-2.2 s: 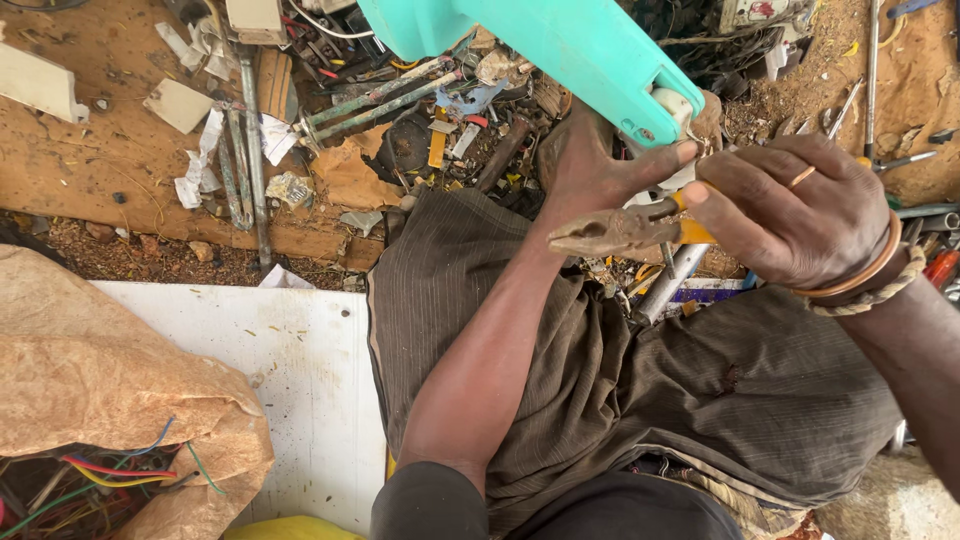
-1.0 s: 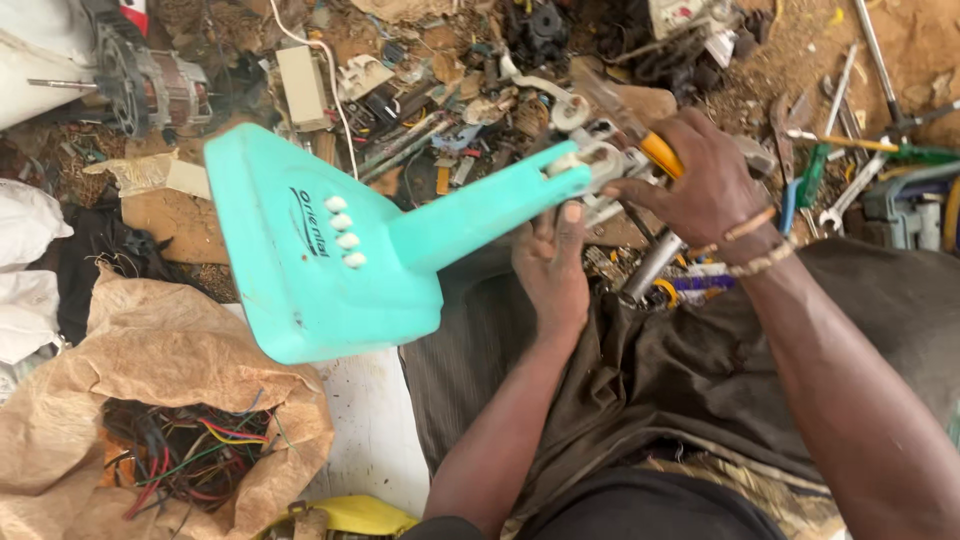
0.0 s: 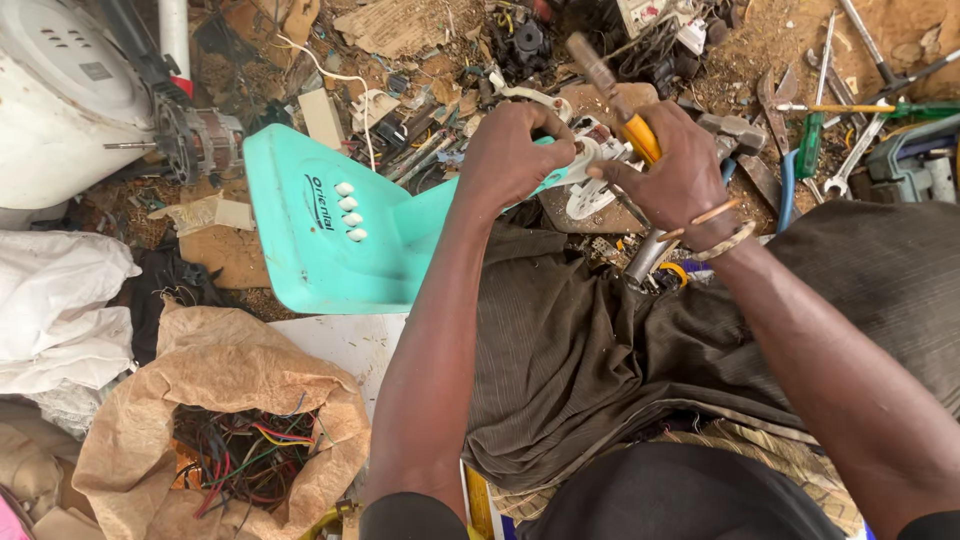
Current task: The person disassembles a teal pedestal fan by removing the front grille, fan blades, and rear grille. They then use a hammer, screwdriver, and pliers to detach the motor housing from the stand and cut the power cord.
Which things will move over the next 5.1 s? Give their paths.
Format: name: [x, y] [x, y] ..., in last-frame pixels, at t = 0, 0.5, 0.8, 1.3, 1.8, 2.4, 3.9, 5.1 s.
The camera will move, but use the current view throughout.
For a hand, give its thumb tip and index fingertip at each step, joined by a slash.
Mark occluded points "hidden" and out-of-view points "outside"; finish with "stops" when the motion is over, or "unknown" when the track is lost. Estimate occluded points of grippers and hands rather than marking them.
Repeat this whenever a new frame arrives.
teal fan stand: [382, 225] [383, 224] [387, 221] [390, 215] [404, 213] [416, 210] [414, 212] [396, 214]
yellow-handled pliers: [630, 123] [595, 146] [588, 151] [644, 143] [716, 231] [762, 149] [714, 198] [602, 130]
left hand: [567, 153]/[562, 146] [569, 149]/[564, 146] [587, 152]/[578, 138] [574, 148]/[579, 137] [588, 144]/[591, 137] [604, 135]/[603, 132] [607, 139]/[612, 139] [534, 111]/[519, 111]
right hand: [588, 177]/[630, 130] [588, 157]/[601, 132] [590, 160]/[602, 133] [615, 168]/[639, 158] [717, 226]/[712, 195] [766, 159]/[754, 121] [707, 210]/[684, 194] [599, 160]/[615, 110]

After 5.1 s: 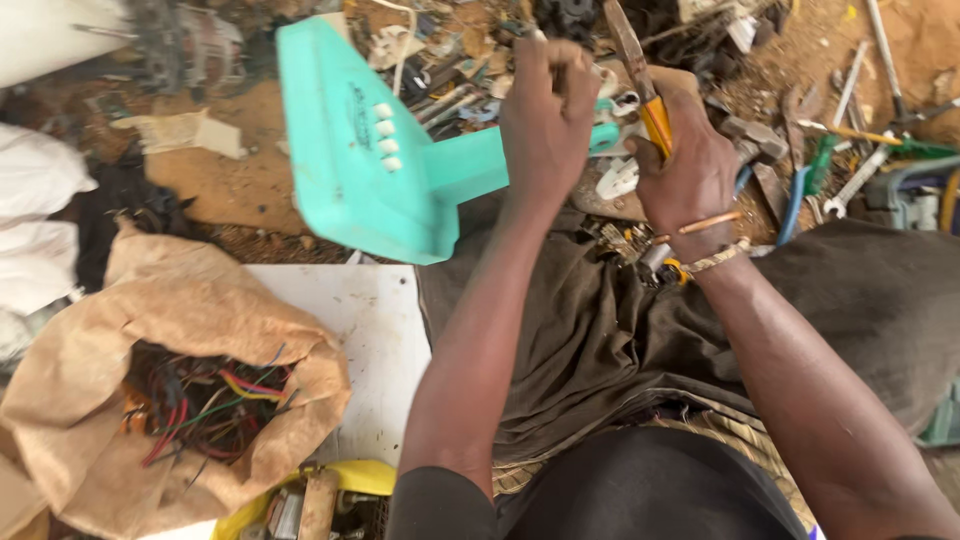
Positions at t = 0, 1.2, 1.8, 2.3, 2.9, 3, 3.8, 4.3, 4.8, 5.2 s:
teal fan stand: [420, 162] [398, 145] [383, 119] [356, 163] [393, 114] [392, 110] [435, 102] [445, 102] [462, 110] [450, 105]
yellow-handled pliers: [651, 108] [765, 136] [785, 175] stops
fan motor with white plate: [618, 162] [619, 140] [595, 173] [635, 126] [649, 113] [641, 122] [629, 135] stops
short sleeved motor wire: hidden hidden hidden hidden [550, 138] [550, 138] [499, 142] [471, 144] [474, 148] [495, 152]
left hand: [588, 75]/[571, 72] [574, 156]/[550, 87] [538, 181]/[555, 144] [554, 100]/[477, 2] [464, 174]/[461, 131] [472, 190]/[473, 153] [517, 208]/[495, 187] [415, 26]/[424, 65] [440, 42]/[425, 84] [416, 51]/[401, 64]
right hand: [631, 142]/[661, 92] [729, 159]/[741, 133] [584, 218]/[599, 134] [615, 166]/[669, 113] [660, 119]/[696, 70] [613, 144]/[625, 105] [514, 233]/[501, 205] [474, 163]/[488, 172] [471, 167]/[485, 173] [510, 218]/[511, 180]

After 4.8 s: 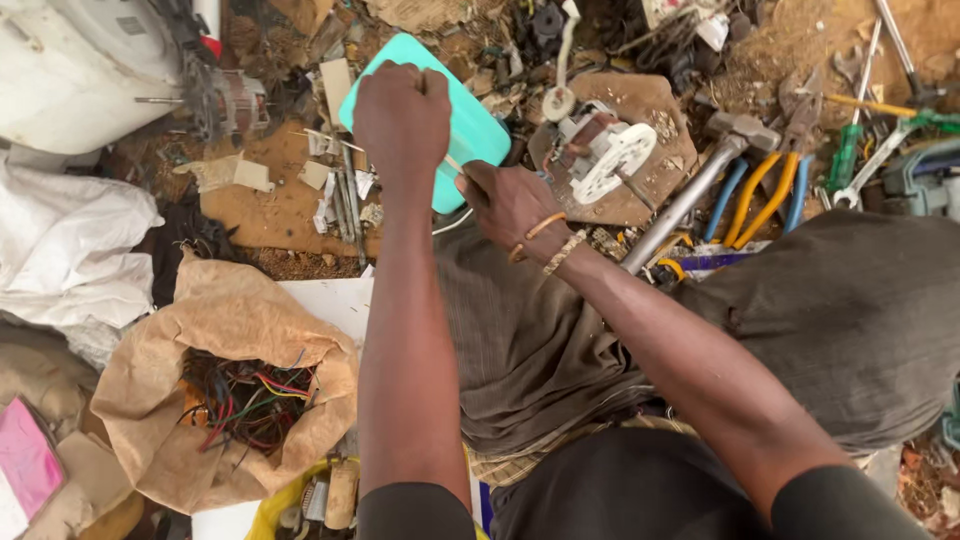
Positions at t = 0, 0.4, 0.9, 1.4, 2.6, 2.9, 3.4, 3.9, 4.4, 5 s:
teal fan stand: [454, 132] [445, 128] [447, 127] [445, 126] [443, 128] [448, 138] [391, 119] [386, 121] [387, 120] [398, 119]
blue-handled snips: [768, 172] [768, 172] [768, 172] [768, 172] [899, 110] [660, 246] [492, 273] [497, 271] [490, 254] [463, 211]
short sleeved motor wire: [458, 168] [473, 171] [498, 173] stops
left hand: [428, 74]/[419, 112] [408, 84]/[397, 96] [400, 73]/[389, 109] [397, 77]/[384, 111] [410, 64]/[397, 83] [422, 56]/[424, 93] [454, 63]/[456, 101] [465, 66]/[466, 107] [466, 69]/[466, 109] [491, 100]/[470, 105]
right hand: [462, 184]/[478, 189] [493, 230]/[490, 196] [782, 175]/[809, 173] [787, 141]/[840, 116] [884, 125]/[915, 86] [655, 294]/[638, 273] [482, 298]/[458, 274] [483, 291]/[464, 292] [464, 287]/[452, 273] [391, 281]/[415, 246]

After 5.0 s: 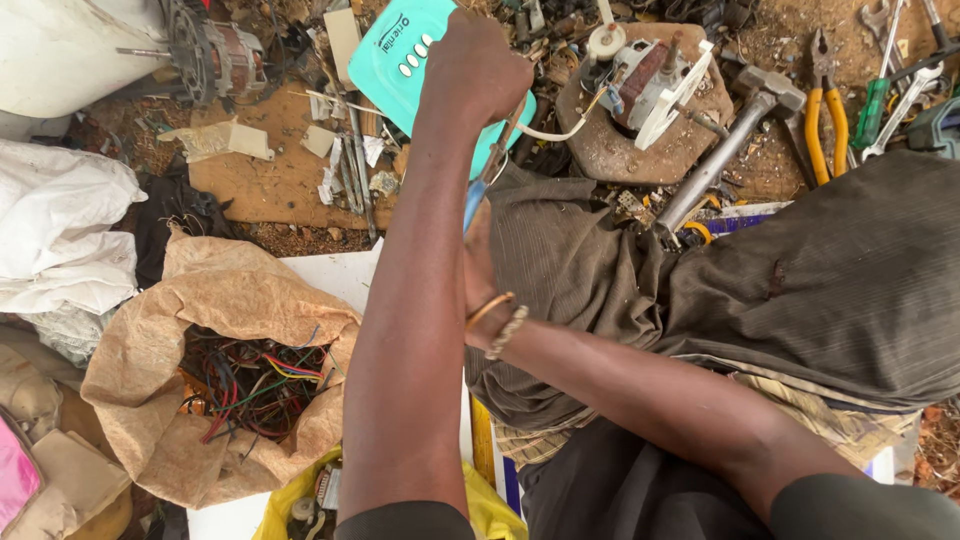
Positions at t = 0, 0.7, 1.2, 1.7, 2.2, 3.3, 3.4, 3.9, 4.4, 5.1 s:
teal fan stand: [413, 75] [407, 79] [464, 104] [436, 92] [436, 111] [466, 112] [464, 102] [439, 165] [419, 152] [420, 175]
blue-handled snips: [483, 177] [494, 175] [601, 281] [679, 277] [676, 268] [698, 269] [708, 263] [598, 169] [527, 176] [839, 74]
white power cord: [495, 174] [495, 174] [495, 174] [495, 174] [495, 174] [495, 174] [495, 174] [495, 174] [471, 204] [622, 304]
left hand: [514, 55]/[490, 61] [503, 51]/[495, 53] [476, 20]/[447, 11] [454, 159]/[420, 126] [377, 265]/[370, 263] [536, 172]/[528, 170] [542, 152]/[533, 154] [434, 107]/[418, 117] [439, 143]/[439, 151] [382, 329]/[399, 323]
right hand: [416, 247]/[435, 213] [443, 231]/[458, 198] [602, 320]/[566, 265] [674, 343]/[646, 259] [666, 357]/[647, 249] [678, 355]/[653, 284] [679, 345]/[677, 262] [609, 228]/[621, 136] [551, 212]/[528, 136] [791, 104]/[893, 47]

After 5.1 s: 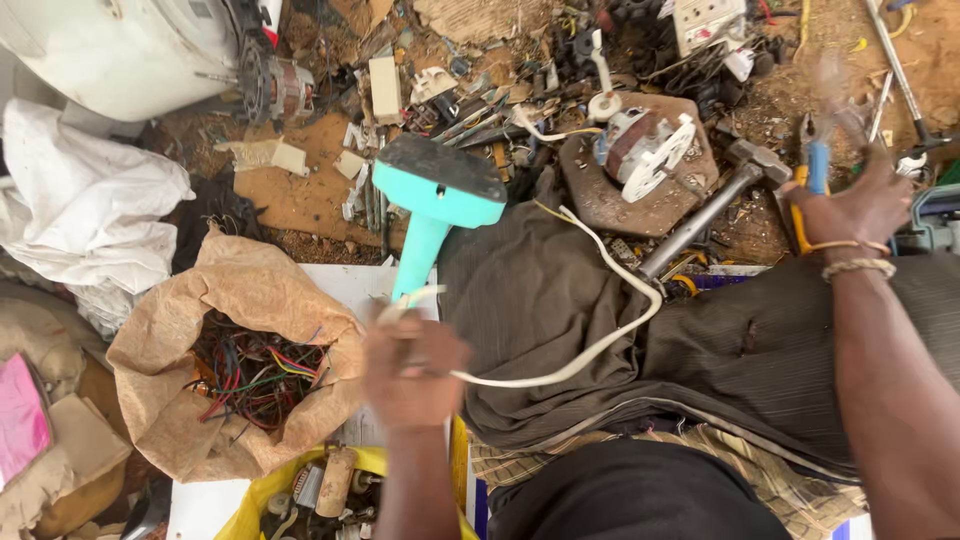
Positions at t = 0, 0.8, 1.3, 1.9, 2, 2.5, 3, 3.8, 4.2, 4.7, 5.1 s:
teal fan stand: [435, 202] [435, 202] [435, 202] [426, 198] [419, 196] [477, 247] outside hidden hidden hidden hidden
blue-handled snips: [825, 158] [797, 175] stops
white power cord: [600, 342] [649, 456] [251, 360] [242, 357] [228, 380] [228, 336] hidden hidden [264, 319] stops
short sleeved motor wire: [552, 135] [552, 135] [552, 135] [552, 135] [552, 135] [552, 135] [552, 135] [552, 135] [552, 135] [552, 135] [518, 103]
left hand: [376, 331]/[390, 328] [607, 346]/[615, 336] [196, 411]/[193, 410] [261, 367]/[231, 380] [262, 381]/[220, 395] [315, 349]/[295, 350] [414, 249]/[397, 249] [559, 150]/[532, 138] [570, 153]/[539, 129] [615, 140]/[613, 147] [587, 135]/[583, 142]
right hand: [785, 180]/[879, 139] [652, 360]/[645, 354] [633, 313]/[633, 304] [452, 216]/[465, 155] [445, 208]/[452, 150] [530, 294]/[557, 232] outside outside [925, 363]/[917, 367] [746, 222]/[771, 213] [782, 204]/[780, 200]

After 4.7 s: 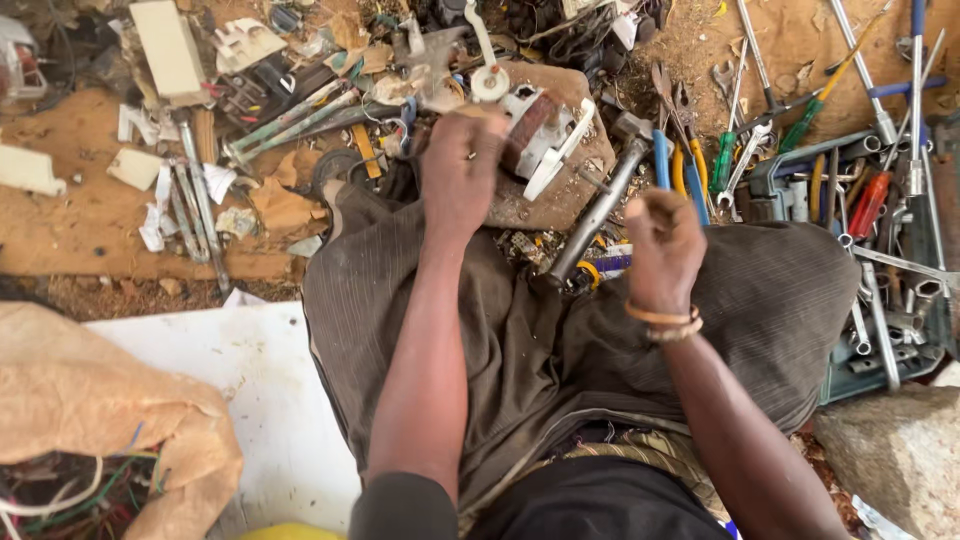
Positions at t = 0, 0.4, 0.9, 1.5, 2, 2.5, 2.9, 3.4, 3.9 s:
fan motor with white plate: [543, 138] [543, 138] [544, 130] [534, 141] [536, 141] [535, 146] [522, 142] stops
blue-handled snips: [674, 138] [670, 141] [801, 212] [553, 295] [522, 274] [513, 268] [509, 284] [758, 214] [767, 151]
white power cord: [53, 503] [53, 503] [53, 503] [53, 503] [53, 503] [53, 503] [53, 503] [53, 503] outside
short sleeved motor wire: [442, 105] [373, 92] [408, 84] [442, 143] [429, 146] [441, 153] [412, 127] hidden hidden
left hand: [496, 127]/[493, 132] [461, 119]/[456, 126] [483, 145]/[484, 121] [503, 149]/[492, 126] [508, 164]/[500, 141] [507, 167]/[502, 146] [441, 119]/[440, 97] [4, 467]/outside [102, 407]/[88, 408]
right hand: [634, 207]/[654, 195] [654, 176]/[651, 171] [729, 274]/[749, 198] [573, 381]/[551, 280] [547, 324]/[501, 267] [537, 290]/[484, 309] [535, 331]/[495, 318] [721, 246]/[714, 225] [754, 147]/[738, 144]

